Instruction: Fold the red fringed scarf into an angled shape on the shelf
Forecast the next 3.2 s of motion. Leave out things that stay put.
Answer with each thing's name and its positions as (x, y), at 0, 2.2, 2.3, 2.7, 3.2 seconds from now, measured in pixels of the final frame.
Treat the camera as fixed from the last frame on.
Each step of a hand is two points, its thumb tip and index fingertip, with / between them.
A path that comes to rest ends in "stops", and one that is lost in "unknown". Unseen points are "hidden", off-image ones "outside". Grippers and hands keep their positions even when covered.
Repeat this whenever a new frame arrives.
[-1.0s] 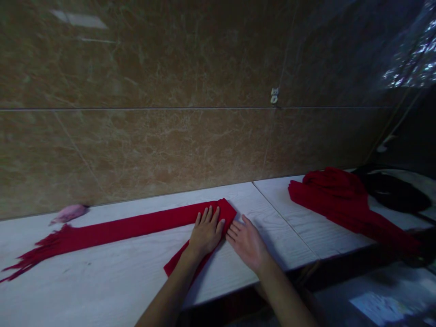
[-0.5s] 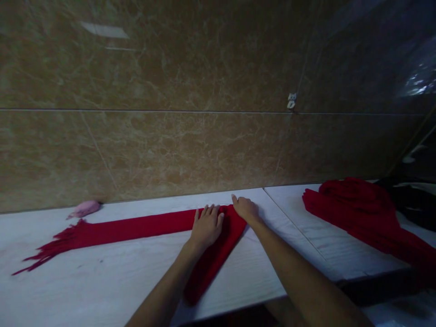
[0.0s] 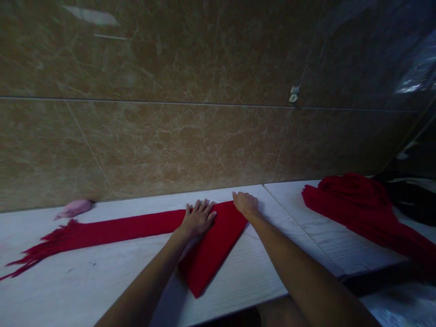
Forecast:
red fringed scarf: (170, 222) (188, 219) (185, 218) (185, 222) (192, 217)
left hand: (213, 213)/(213, 202) (78, 205)/(84, 203) (85, 203)/(88, 196) (192, 247)/(200, 236) (201, 287)/(209, 249)

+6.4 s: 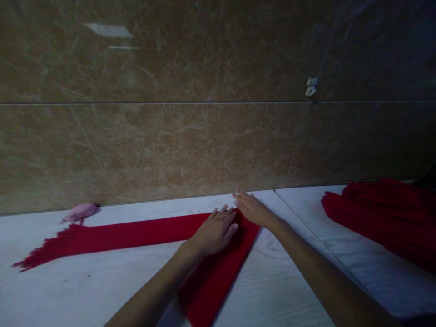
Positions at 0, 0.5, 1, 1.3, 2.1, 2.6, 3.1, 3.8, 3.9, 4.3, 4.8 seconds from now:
red fringed scarf: (181, 229) (185, 228) (181, 228) (183, 228) (171, 229) stops
left hand: (236, 227)/(236, 214) (244, 232)/(238, 213) (243, 231)/(238, 215) (243, 231)/(237, 215) (236, 229)/(232, 215) (209, 215)/(207, 204) (202, 216)/(199, 206) (212, 235)/(220, 221) (213, 235)/(221, 222) (215, 224)/(215, 209) (217, 228)/(214, 212)
right hand: (236, 200)/(232, 194) (239, 203)/(242, 210) (239, 204)/(243, 214) (241, 202)/(245, 213) (234, 214)/(232, 205) (233, 214)/(231, 205) (230, 219)/(230, 208) stops

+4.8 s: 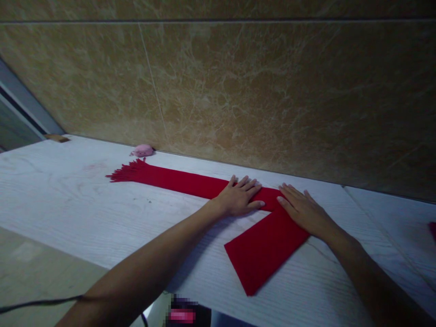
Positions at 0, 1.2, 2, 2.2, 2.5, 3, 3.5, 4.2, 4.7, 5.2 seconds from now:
right hand: (279, 199)/(277, 189) (279, 197)/(276, 188) (279, 198)/(276, 188) (279, 197)/(277, 188) (281, 197)/(279, 187) (284, 196)/(281, 187) (283, 196)/(281, 186) (301, 187)/(301, 198) (300, 184)/(297, 199) (306, 181)/(299, 200)

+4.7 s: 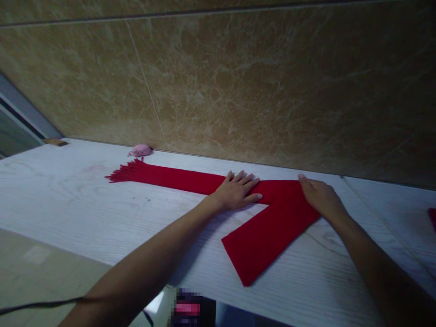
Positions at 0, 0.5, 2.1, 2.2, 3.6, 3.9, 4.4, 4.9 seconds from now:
right hand: (298, 176)/(296, 192) (304, 172)/(298, 192) (278, 186)/(278, 179) (280, 185)/(280, 179) (285, 183)/(278, 177) (285, 183)/(279, 178) (287, 184)/(279, 178) (289, 182)/(282, 174)

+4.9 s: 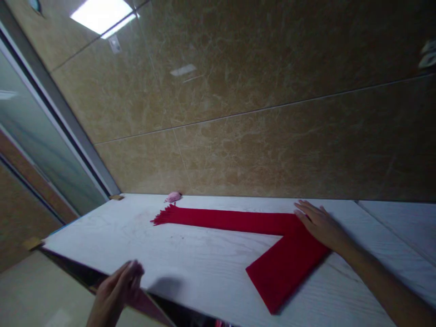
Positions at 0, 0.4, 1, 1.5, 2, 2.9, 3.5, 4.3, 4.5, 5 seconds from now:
left hand: (139, 265)/(146, 275) (217, 203)/(219, 202) (220, 208)/(217, 200) (220, 209)/(218, 202) (227, 210)/(226, 201) (232, 216)/(231, 208) (231, 216)/(231, 208) (231, 215)/(231, 208) (232, 216)/(231, 208) (235, 215)/(236, 205)
right hand: (297, 213)/(291, 206) (303, 209)/(297, 205) (288, 219)/(285, 209) (286, 223)/(285, 214) (287, 223)/(285, 214) (287, 223)/(284, 214) (286, 223)/(284, 214) (284, 222)/(281, 215) (284, 222)/(282, 215) (280, 224)/(276, 213)

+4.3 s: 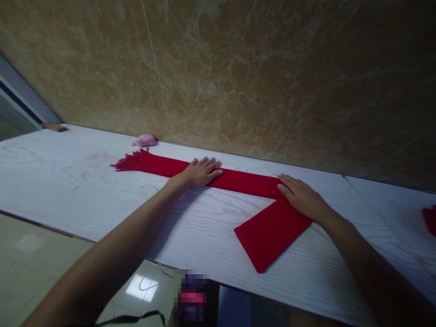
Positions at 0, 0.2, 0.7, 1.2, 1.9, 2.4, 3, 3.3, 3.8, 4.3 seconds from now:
left hand: (221, 171)/(220, 163) (221, 172)/(220, 164) (227, 172)/(228, 161) (231, 182)/(231, 168) (231, 182)/(232, 168) unknown
right hand: (279, 186)/(274, 178) (279, 185)/(275, 178) (276, 186)/(272, 175) (272, 191)/(268, 178) (279, 187)/(275, 178) (282, 184)/(276, 176) (287, 182)/(282, 178) stops

